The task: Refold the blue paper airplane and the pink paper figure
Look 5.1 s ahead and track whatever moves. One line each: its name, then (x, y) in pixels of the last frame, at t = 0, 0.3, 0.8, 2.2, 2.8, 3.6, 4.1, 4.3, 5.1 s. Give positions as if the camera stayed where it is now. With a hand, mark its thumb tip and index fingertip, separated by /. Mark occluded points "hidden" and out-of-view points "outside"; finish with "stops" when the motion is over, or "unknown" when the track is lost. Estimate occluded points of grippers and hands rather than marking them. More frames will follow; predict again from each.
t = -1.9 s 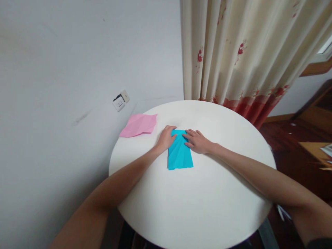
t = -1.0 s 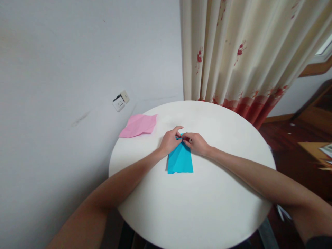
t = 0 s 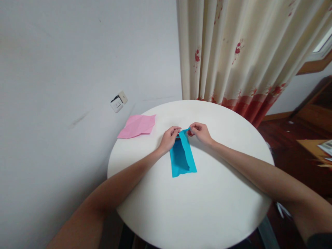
left hand: (179, 129)/(182, 130) (184, 135)/(188, 132) (185, 138)/(188, 130) (185, 140)/(188, 136) (190, 146)/(189, 135) (186, 143)/(187, 134) (186, 142)/(187, 134) (185, 141)/(185, 133) (181, 135)/(183, 132)
right hand: (189, 129)/(190, 130) (190, 125)/(191, 131) (193, 127)/(195, 126) (194, 133)/(193, 128) (194, 132)/(192, 128) (192, 133)/(192, 125) (192, 135)/(191, 126) (191, 136)/(190, 135) (185, 145)/(181, 140)

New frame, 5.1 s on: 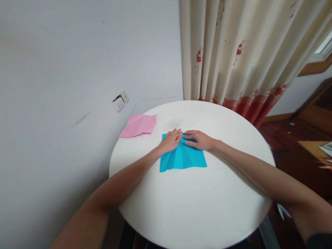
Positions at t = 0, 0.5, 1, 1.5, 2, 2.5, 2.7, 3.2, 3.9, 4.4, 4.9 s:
left hand: (182, 135)/(184, 132) (185, 142)/(187, 134) (186, 143)/(186, 136) (188, 144)/(186, 134) (184, 139)/(183, 131) (185, 141)/(184, 132) (186, 142)/(188, 135) (183, 140)/(183, 132) stops
right hand: (186, 145)/(182, 140) (188, 139)/(186, 132) (189, 138)/(187, 132) (189, 137)/(187, 131) (185, 141)/(182, 133) (186, 140)/(185, 131) (187, 139)/(186, 131) (189, 137)/(186, 131) (190, 136)/(189, 130) (198, 140)/(194, 130) unknown

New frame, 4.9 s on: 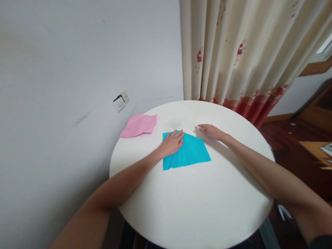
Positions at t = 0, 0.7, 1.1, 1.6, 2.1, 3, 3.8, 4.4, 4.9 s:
left hand: (184, 140)/(185, 133) (183, 140)/(184, 132) (182, 138)/(182, 131) (184, 146)/(186, 138) (180, 153)/(187, 145) (183, 142)/(184, 133) (184, 143)/(186, 136) (183, 141)/(183, 133) (182, 141)/(184, 134)

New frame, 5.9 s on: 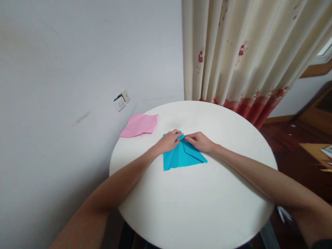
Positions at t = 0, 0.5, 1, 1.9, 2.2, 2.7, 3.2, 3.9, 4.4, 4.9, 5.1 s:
right hand: (186, 138)/(187, 146) (186, 143)/(182, 136) stops

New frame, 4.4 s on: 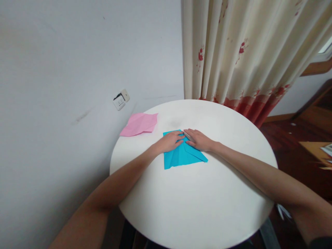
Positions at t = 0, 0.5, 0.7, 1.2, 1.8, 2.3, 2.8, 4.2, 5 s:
left hand: (184, 141)/(187, 138) (183, 140)/(186, 136) (183, 140)/(184, 133) (181, 138)/(182, 131) (181, 139)/(184, 134) (180, 135)/(181, 129) (179, 136)/(178, 128) (177, 130)/(179, 122) (181, 141)/(186, 140)
right hand: (186, 143)/(183, 132) (186, 142)/(182, 133) (186, 142)/(182, 133) (188, 145)/(182, 139) (187, 143)/(182, 135) (187, 140)/(183, 136) (185, 144)/(180, 136) (187, 141)/(183, 136) (187, 142)/(183, 134)

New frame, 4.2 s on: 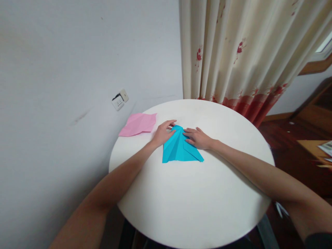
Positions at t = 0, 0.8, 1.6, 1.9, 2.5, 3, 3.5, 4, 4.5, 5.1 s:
left hand: (175, 130)/(177, 121) (180, 141)/(185, 139) (180, 136)/(184, 132) (181, 137)/(184, 131) (180, 139)/(184, 133) (180, 139)/(182, 136) (181, 138)/(183, 131) (181, 138)/(183, 131) (181, 138)/(183, 131) (180, 141)/(183, 134)

